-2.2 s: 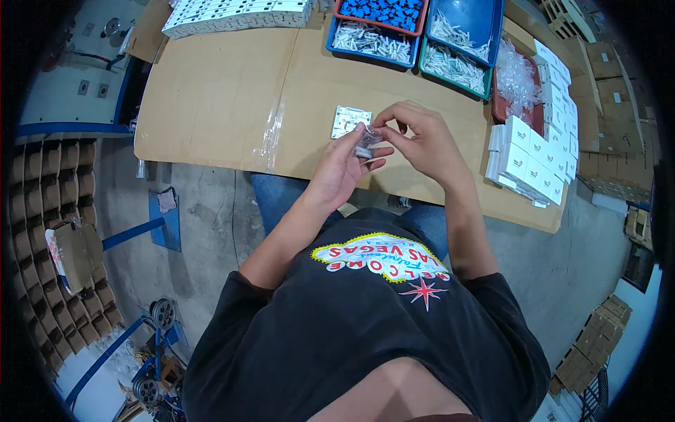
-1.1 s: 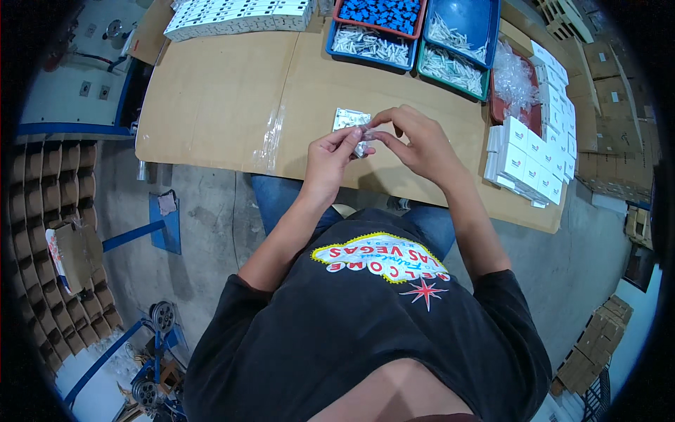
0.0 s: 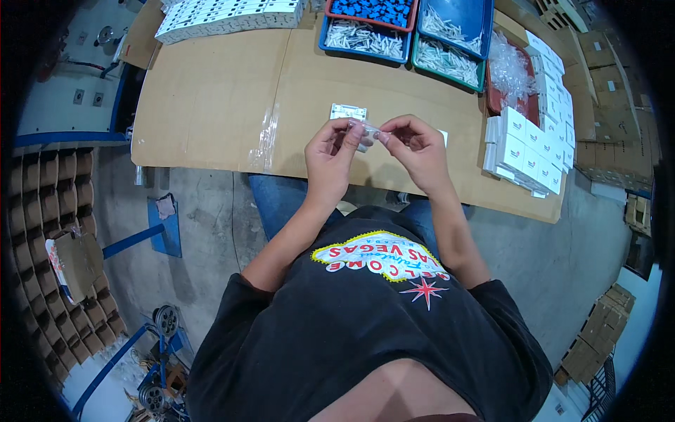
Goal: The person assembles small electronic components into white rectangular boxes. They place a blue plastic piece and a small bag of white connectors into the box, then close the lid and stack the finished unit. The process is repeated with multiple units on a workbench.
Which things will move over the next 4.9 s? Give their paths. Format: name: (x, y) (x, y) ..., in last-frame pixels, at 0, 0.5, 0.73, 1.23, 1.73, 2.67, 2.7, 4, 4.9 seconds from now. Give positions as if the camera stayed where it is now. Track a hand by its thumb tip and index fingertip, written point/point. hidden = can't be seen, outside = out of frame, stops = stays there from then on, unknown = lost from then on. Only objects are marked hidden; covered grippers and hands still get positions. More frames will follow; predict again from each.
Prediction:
small clear plastic bag of white parts: (364, 134) (367, 138) (368, 139) (369, 142) (366, 145) (368, 145) (368, 145) (367, 148) (359, 152)
left hand: (359, 127)/(362, 124) (360, 132)/(361, 128) (359, 132)/(361, 128) (360, 132)/(362, 128) (355, 134)/(357, 130) (353, 135)/(353, 132) (353, 136)/(353, 133) (361, 144)/(361, 135) (360, 147)/(357, 141)
right hand: (381, 139)/(382, 127) (379, 137)/(380, 131) (378, 137)/(379, 132) (376, 138)/(376, 133) (375, 140)/(374, 135) (376, 141)/(375, 137) (376, 141)/(374, 137) (373, 144)/(372, 139) (366, 150)/(369, 145)

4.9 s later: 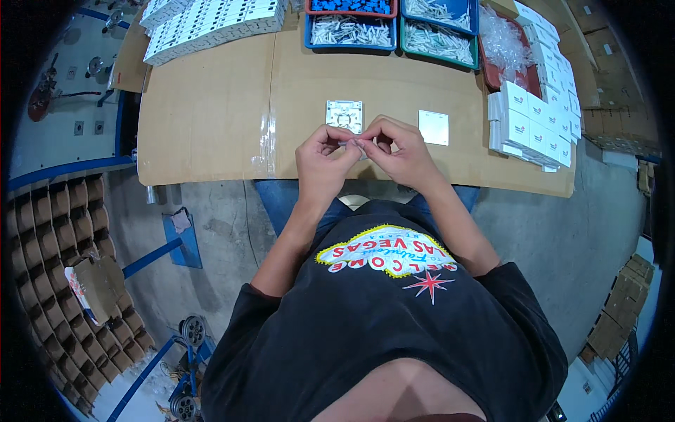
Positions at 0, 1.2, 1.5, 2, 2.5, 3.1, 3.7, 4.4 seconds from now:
small clear plastic bag of white parts: (356, 147) (355, 146) (350, 146) (345, 132) (349, 135) (351, 133) (351, 132) (343, 119)
left hand: (356, 141)/(353, 136) (351, 153)/(351, 144) (346, 152)/(342, 138) (341, 136)/(334, 120) (338, 136)/(336, 126) (345, 140)/(343, 123) (343, 139)/(340, 128) (335, 121)/(335, 115)
right hand: (363, 144)/(366, 139) (370, 146)/(365, 132) (359, 152)/(351, 141) (357, 141)/(351, 127) (354, 141)/(350, 125) (359, 139)/(352, 127) (359, 134)/(355, 125) (352, 120)/(353, 117)

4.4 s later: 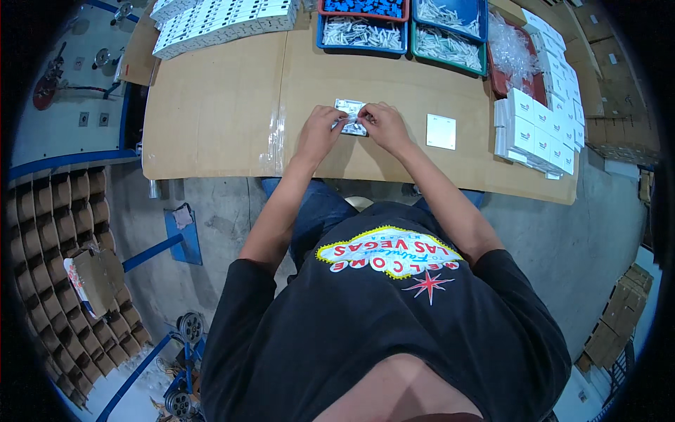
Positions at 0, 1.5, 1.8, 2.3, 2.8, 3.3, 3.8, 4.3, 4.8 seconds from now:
small blue plastic connector: hidden hidden hidden hidden hidden outside (373, 59) (369, 76) (364, 79)
left hand: (344, 122)/(344, 116) (355, 141)/(347, 123) (363, 142)/(344, 104) stops
right hand: (360, 121)/(362, 118) (367, 135)/(366, 129) (381, 126)/(378, 120) (406, 78)/(403, 70) outside outside (374, 71)/(375, 49) (383, 75)/(363, 64) (371, 88)/(360, 69)

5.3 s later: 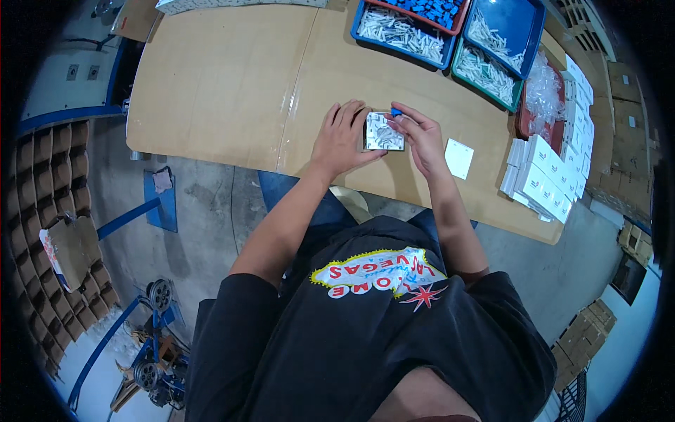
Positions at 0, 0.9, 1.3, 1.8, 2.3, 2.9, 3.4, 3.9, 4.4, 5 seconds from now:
small clear plastic bag of white parts: (384, 134) (384, 134) (384, 134) (384, 134) (384, 134) (374, 159) (378, 160) (382, 166) hidden hidden
white square plastic box base: (385, 131) (380, 132) (378, 132) (382, 130) (384, 128) (376, 159) (380, 161) (383, 166) stops
white square box lid: (458, 158) (458, 158) (458, 158) (458, 158) (458, 159) (463, 154) (453, 186) (425, 178) (404, 189) (401, 188)
small blue plastic connector: (395, 112) (374, 119) (373, 119) (373, 116) (370, 115) (391, 145) (399, 151) hidden hidden hidden
right hand: (397, 119)/(392, 105) (380, 128)/(377, 114) (379, 128)/(375, 114) (382, 140)/(376, 115) (454, 178)/(457, 156) (480, 148)/(469, 147) (466, 166)/(438, 161) (406, 186)/(422, 141) (383, 200)/(399, 159) (379, 199)/(394, 159)

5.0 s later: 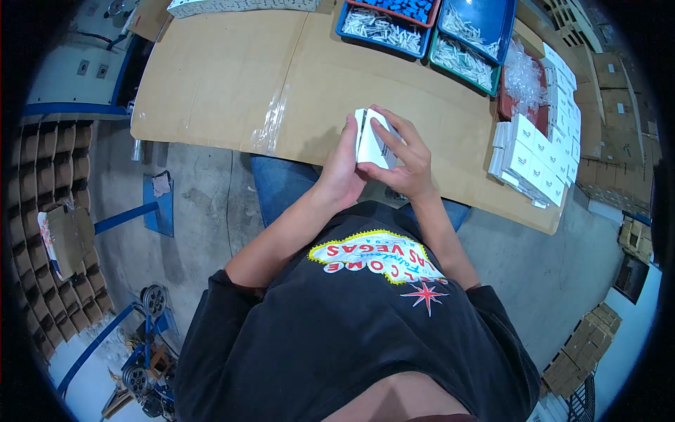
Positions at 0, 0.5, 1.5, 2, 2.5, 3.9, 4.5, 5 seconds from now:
small clear plastic bag of white parts: hidden hidden hidden hidden (361, 137) (375, 142) hidden hidden
white square plastic box base: (362, 137) (365, 137) (364, 134) (354, 142) (363, 139) (375, 143) (371, 145) (367, 157)
white square box lid: (377, 140) (377, 139) (379, 136) (368, 141) (407, 112) (372, 120) (369, 136) (370, 153)
left hand: (352, 115)/(380, 117) (352, 117)/(379, 120) (355, 125)/(384, 125) (321, 105)/(374, 119) (329, 108)/(382, 120) (344, 111)/(383, 119) (347, 113)/(385, 124) (352, 125)/(382, 138)
right hand: (360, 165)/(371, 122) (361, 167)/(371, 123) (370, 159)/(371, 118) (367, 171)/(362, 119) (436, 93)/(386, 84) (385, 132)/(368, 107) (373, 146)/(367, 116) (368, 162)/(364, 132)

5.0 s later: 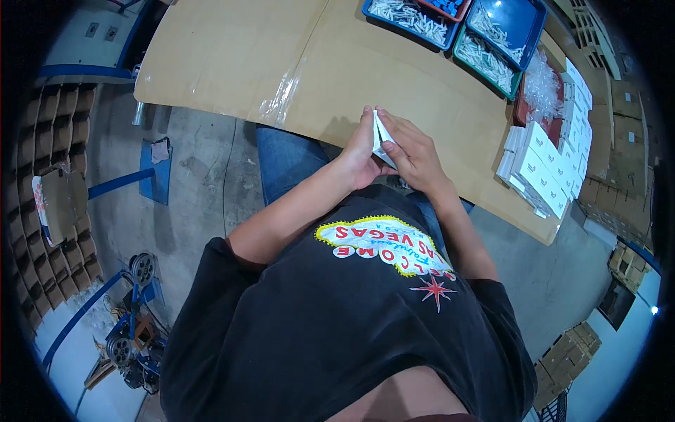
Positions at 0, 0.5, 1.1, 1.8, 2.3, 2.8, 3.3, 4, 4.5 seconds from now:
white square plastic box base: (381, 140) (370, 136) (370, 101) (397, 117) (409, 121) (410, 127) (403, 131) (390, 129) (386, 135)
white square box lid: (387, 136) (375, 135) (367, 94) (393, 129) (402, 135) (410, 135) (403, 138) (385, 142) (382, 147)
left hand: (368, 106)/(397, 123) (355, 103)/(387, 116) (342, 84)/(381, 90) (389, 121)/(387, 94) (392, 133)/(392, 98) (402, 140)/(405, 114) (397, 140)/(400, 119) (391, 150)/(392, 116) (388, 156)/(391, 129)
right hand: (382, 145)/(381, 114) (376, 145)/(369, 113) (381, 126)/(397, 110) (402, 143)/(406, 118) (416, 141)/(416, 119) (423, 141)/(435, 109) (408, 141)/(415, 118) (395, 156)/(404, 137) (410, 158)/(422, 127)

